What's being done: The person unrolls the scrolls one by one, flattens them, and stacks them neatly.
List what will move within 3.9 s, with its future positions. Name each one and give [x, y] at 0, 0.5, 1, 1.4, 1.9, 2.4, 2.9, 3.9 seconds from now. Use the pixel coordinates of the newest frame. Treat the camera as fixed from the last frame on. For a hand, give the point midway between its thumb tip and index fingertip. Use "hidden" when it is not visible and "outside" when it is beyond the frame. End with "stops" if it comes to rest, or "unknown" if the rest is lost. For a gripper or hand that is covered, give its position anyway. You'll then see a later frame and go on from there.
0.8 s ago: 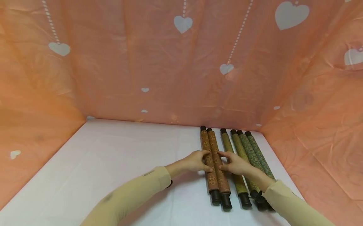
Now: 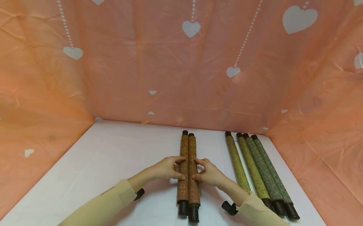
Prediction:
brown patterned scroll: [188, 172] [175, 173] stops
left hand: [184, 169] [171, 169] [173, 171] [172, 171] [170, 172] [166, 170] [162, 172] [150, 169]
right hand: [191, 169] [178, 170] [176, 168] [178, 168] [180, 167] [184, 166] [186, 167] [196, 164]

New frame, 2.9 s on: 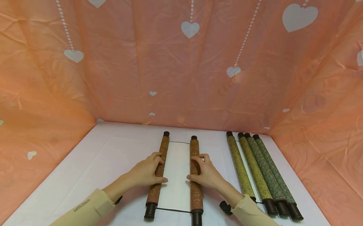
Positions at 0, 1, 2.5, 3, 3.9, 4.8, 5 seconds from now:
left hand: [163, 173] [151, 170] [139, 170] [133, 170] [129, 169] [114, 167] [111, 167]
right hand: [187, 167] [198, 165] [212, 165] [214, 168] [219, 170] stops

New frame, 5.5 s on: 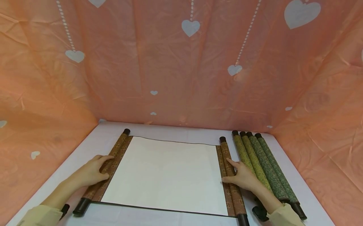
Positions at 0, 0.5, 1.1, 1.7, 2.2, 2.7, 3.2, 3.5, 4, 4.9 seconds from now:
brown patterned scroll: [170, 172] [168, 172] [168, 160] [169, 155] stops
left hand: [108, 166] [107, 166] [108, 156] [112, 150] [114, 152] [114, 154] [119, 154] [134, 150] [182, 150] [240, 166]
right hand: [222, 169] [226, 169] [226, 156] [221, 151] [220, 153] [219, 155] [221, 156] [228, 151] [250, 157] [252, 165]

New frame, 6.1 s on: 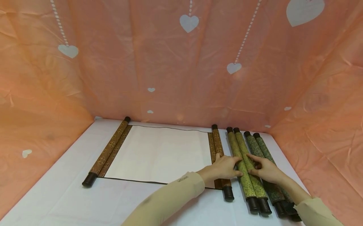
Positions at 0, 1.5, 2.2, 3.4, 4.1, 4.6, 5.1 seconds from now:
yellow-green patterned scroll: [244, 166] [191, 143] [180, 150] [182, 148] stops
left hand: [242, 166] [186, 135] [173, 131] [169, 131] [167, 131] [159, 128] [158, 127]
right hand: [245, 163] [196, 140] [187, 145] [197, 140] [199, 138] [207, 136] [212, 135]

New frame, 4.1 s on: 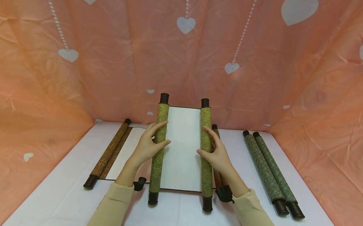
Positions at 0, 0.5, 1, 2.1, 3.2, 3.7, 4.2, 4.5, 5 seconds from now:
yellow-green patterned scroll: [183, 148] [183, 148] [184, 149] [184, 150] [185, 153] [184, 154] [184, 155] stops
left hand: [167, 131] [159, 129] [158, 128] [150, 126] [144, 127] [143, 126] [140, 127] [136, 126] [136, 127]
right hand: [199, 138] [206, 136] [211, 135] [221, 135] [228, 136] [227, 136] [233, 135] [237, 136] [235, 136]

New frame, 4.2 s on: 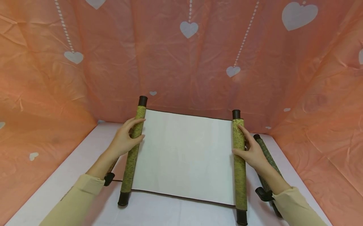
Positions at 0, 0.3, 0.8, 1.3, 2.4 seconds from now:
left hand: [142, 128] [139, 127] [139, 128] [133, 127] [126, 125]
right hand: [234, 136] [238, 137] [237, 138] [242, 139] [247, 139]

